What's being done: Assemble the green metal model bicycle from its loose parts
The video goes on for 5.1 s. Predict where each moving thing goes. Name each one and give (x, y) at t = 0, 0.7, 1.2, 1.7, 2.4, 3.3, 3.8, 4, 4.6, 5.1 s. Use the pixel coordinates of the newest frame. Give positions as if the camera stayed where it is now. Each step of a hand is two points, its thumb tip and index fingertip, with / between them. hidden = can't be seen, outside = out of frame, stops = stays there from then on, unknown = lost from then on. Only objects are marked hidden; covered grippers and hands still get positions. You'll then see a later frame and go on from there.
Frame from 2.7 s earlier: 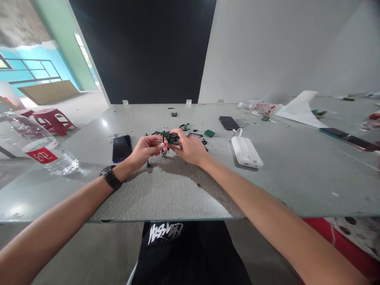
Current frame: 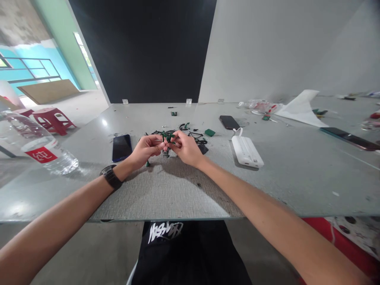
green model bicycle frame with rear wheel: (166, 143) (167, 143) (167, 143) (168, 143) (166, 141) (168, 142) (167, 144) (168, 145) (162, 148) (156, 147)
left hand: (169, 145)/(166, 147) (168, 144)/(167, 146) (169, 145)/(167, 147) (169, 146)/(167, 149) (166, 141)/(166, 143) (165, 142)/(165, 144) (166, 143)/(165, 143) (167, 144)/(166, 144) (157, 130)/(158, 139) (150, 129)/(153, 137)
right hand: (168, 143)/(173, 141) (169, 141)/(171, 136) (171, 134)/(174, 137) (174, 131)/(175, 136) (171, 142)/(174, 142) (176, 131)/(184, 142) (170, 140)/(174, 144) (174, 132)/(178, 137) (170, 138)/(177, 145) (161, 150)/(166, 153)

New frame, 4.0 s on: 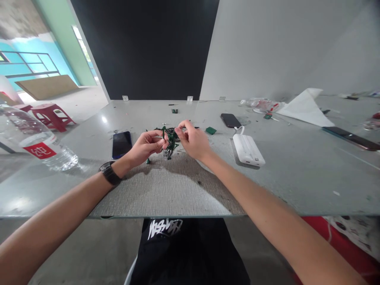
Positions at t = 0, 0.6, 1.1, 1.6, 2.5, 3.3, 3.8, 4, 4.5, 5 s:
green model bicycle frame with rear wheel: (169, 142) (163, 145) (157, 144) (157, 144) (162, 148) (161, 143) (159, 140) (160, 139) (158, 138) (164, 143)
left hand: (168, 141)/(167, 142) (158, 127)/(159, 136) (151, 125)/(154, 134) (151, 125)/(152, 132) (160, 127)/(163, 134) (159, 123)/(160, 133) (155, 119)/(157, 128) (156, 119)/(157, 128) (155, 115)/(157, 126) (163, 119)/(165, 131)
right hand: (175, 129)/(179, 134) (171, 135)/(178, 142) (162, 147)/(167, 150) (161, 152)/(166, 151) (164, 145)/(163, 142) (167, 136)/(168, 135) (165, 141)/(169, 143) (169, 138)/(172, 138) (173, 143)/(169, 145) (175, 142)/(170, 140)

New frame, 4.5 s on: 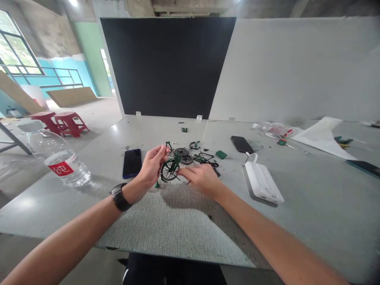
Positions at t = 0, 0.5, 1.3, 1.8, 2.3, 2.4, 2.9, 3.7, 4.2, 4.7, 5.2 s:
green model bicycle frame with rear wheel: (170, 165) (175, 171) (175, 168) (182, 166) (180, 164) (180, 163) (182, 163) (183, 170) (182, 164) (179, 168) (180, 172)
left hand: (169, 144)/(170, 153) (177, 149)/(177, 159) (176, 146)/(177, 156) (185, 145)/(185, 156) (184, 146)/(184, 157) (183, 146)/(184, 158) (184, 146)/(184, 156) (180, 159)/(182, 165) (177, 158)/(178, 165) (175, 162)/(177, 168) (177, 162)/(179, 170)
right hand: (183, 170)/(179, 171) (186, 171)/(181, 168) (184, 172)/(186, 171) (194, 162)/(191, 160) (193, 163)/(189, 160) (193, 163)/(189, 159) (194, 162)/(188, 159) (189, 162)/(187, 161) (191, 157)/(193, 163) (184, 165)/(188, 170) (184, 171)/(185, 162)

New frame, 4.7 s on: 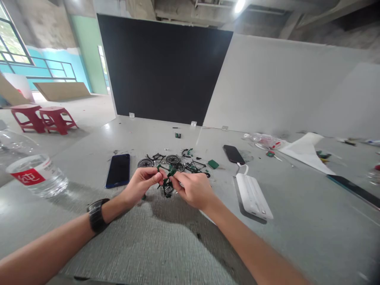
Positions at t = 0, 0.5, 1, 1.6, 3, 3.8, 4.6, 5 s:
green model bicycle frame with rear wheel: (167, 180) (168, 184) (167, 181) (168, 181) (167, 168) (166, 169) (154, 163) (158, 166)
left hand: (163, 173)/(165, 180) (165, 174)/(167, 182) (163, 170)/(162, 178) (161, 168)/(160, 174) (171, 183)/(169, 171) (163, 168)/(166, 174) (155, 161)/(153, 163) (157, 165)/(154, 164)
right hand: (173, 177)/(177, 181) (172, 184)/(174, 173) (177, 175)/(178, 177) (176, 175)/(177, 171) (180, 167)/(175, 168) (178, 168)/(174, 169) (180, 183)/(180, 182) (184, 185)/(181, 187)

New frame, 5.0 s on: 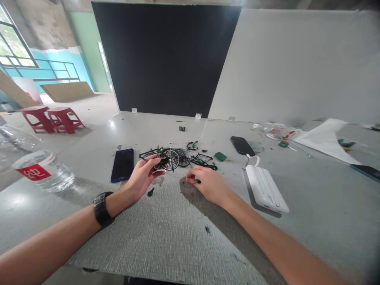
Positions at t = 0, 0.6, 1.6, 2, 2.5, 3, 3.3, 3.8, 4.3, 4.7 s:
green model bicycle frame with rear wheel: (162, 159) (167, 161) (167, 162) (168, 164) (159, 157) (150, 151) (148, 150) (148, 150) (155, 154) (162, 160)
small green bicycle saddle: (151, 192) (151, 192) (151, 192) (151, 192) (151, 192) (151, 192) (151, 192) (151, 192) (163, 182) (172, 173)
left hand: (161, 158)/(158, 158) (166, 159)/(169, 161) (165, 158)/(166, 162) (168, 161)/(168, 161) (162, 156)/(158, 156) (154, 151)/(151, 151) (151, 149)/(147, 149) (151, 149)/(147, 149) (158, 154)/(153, 153) (164, 160)/(162, 158)
right hand: (190, 179)/(188, 181) (189, 171)/(189, 174) (207, 161)/(204, 158) (207, 161)/(205, 161) (216, 158)/(212, 158) (196, 148)/(193, 146) (176, 162)/(176, 156) (164, 180)/(161, 174) (166, 191)/(162, 191) (166, 191)/(163, 193)

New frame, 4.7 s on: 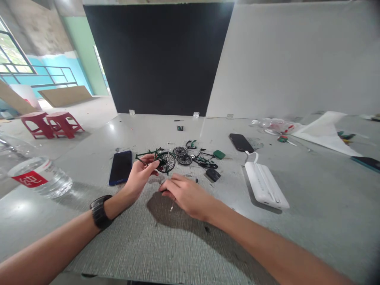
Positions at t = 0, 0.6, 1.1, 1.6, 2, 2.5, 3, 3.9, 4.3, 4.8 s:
green model bicycle frame with rear wheel: (159, 161) (169, 174) stops
small green bicycle saddle: (168, 175) (183, 160) (180, 163) stops
left hand: (161, 161)/(159, 159) (172, 176)/(172, 171) (174, 180)/(172, 172) (173, 180)/(172, 173) (173, 178)/(172, 172) (173, 177)/(172, 172) (173, 175)/(173, 172) (171, 176)/(172, 169) stops
right hand: (164, 193)/(161, 194) (186, 161)/(181, 160) (182, 165)/(179, 163) (179, 165)/(175, 163) (182, 164)/(175, 159) (181, 165)/(174, 158) (182, 164)/(173, 159) (180, 165)/(176, 163) (180, 166)/(175, 164) (181, 167)/(175, 160)

